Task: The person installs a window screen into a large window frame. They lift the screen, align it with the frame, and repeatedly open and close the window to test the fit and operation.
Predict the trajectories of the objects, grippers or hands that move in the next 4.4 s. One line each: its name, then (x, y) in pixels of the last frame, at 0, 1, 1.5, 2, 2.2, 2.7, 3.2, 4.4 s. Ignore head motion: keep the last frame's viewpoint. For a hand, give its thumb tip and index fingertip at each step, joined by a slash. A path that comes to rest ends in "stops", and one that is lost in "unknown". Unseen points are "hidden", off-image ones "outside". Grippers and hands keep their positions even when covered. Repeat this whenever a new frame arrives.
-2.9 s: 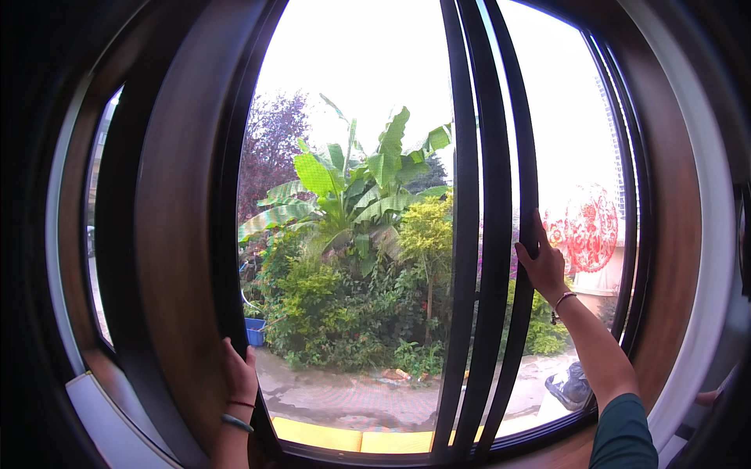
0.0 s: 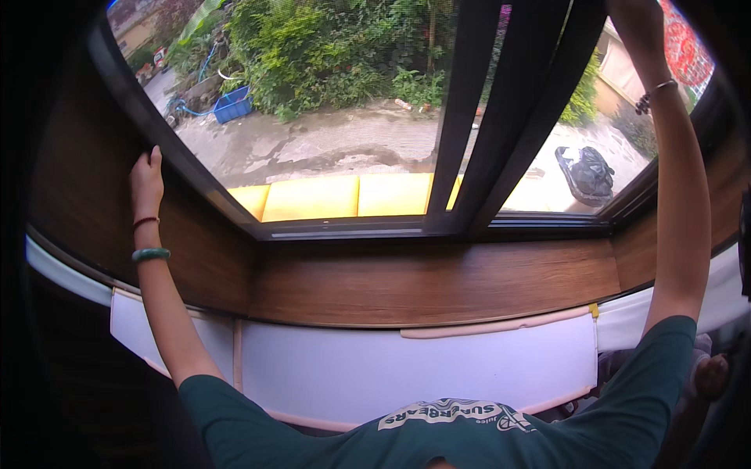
black-framed mesh window screen: (323, 59) outside outside outside outside outside outside outside
sliding glass sash with red paper decal: (622, 70) hidden outside outside outside outside outside outside
sliding glass sash with red paper decal: (675, 53) (662, 21) (645, 3) (640, 12) (640, 12) (640, 12) (640, 12) outside
left hand: (155, 146)/(152, 160) (249, 258)/(233, 261) (360, 248)/(343, 246) (475, 208)/(447, 189) (488, 196)/(456, 173) (514, 177)/(486, 162) (530, 122)/(514, 111) (519, 126)/(494, 114)

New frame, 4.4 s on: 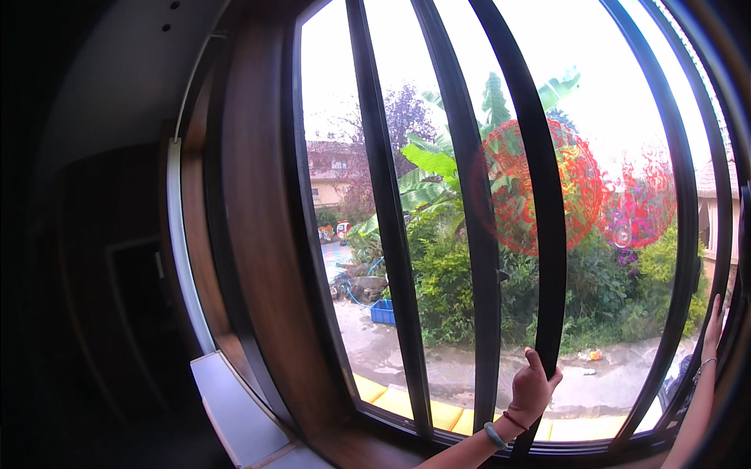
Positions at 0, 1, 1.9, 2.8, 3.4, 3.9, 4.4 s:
black-framed mesh window screen: (405, 211) (408, 190) (415, 185) (488, 223) stops
sliding glass sash with red paper decal: (537, 188) (492, 194) (439, 199) (466, 209) stops
sliding glass sash with red paper decal: (628, 199) (522, 194) (501, 194) (504, 204) stops
left hand: (560, 365)/(536, 358) (555, 364)/(532, 357) (552, 367)/(528, 353) (525, 417)/(501, 391) outside outside outside
right hand: (721, 304)/(728, 302) (658, 315)/(655, 322) (636, 317)/(634, 332) (588, 428)/(598, 415) unknown

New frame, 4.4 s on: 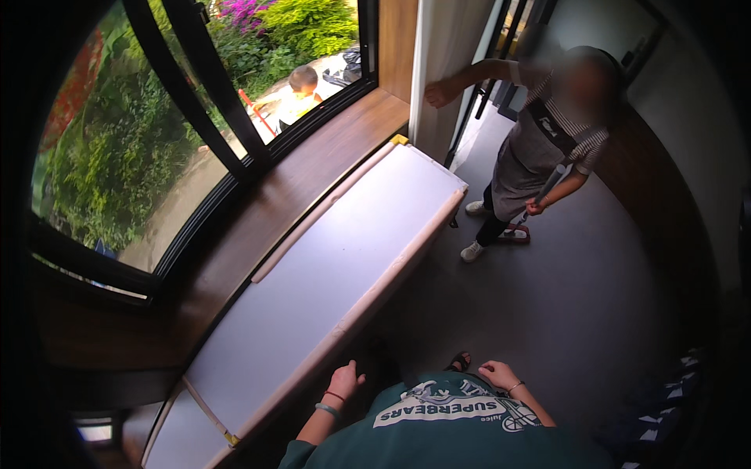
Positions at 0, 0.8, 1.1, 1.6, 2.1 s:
left hand: (365, 377)/(353, 369) (411, 347)/(403, 345) (456, 334)/(447, 333) (535, 278)/(526, 282) (561, 241)/(555, 249)
right hand: (480, 369)/(482, 366) (559, 331)/(559, 328) (580, 314)/(580, 313) (609, 333)/(611, 337) (617, 195)/(616, 199)

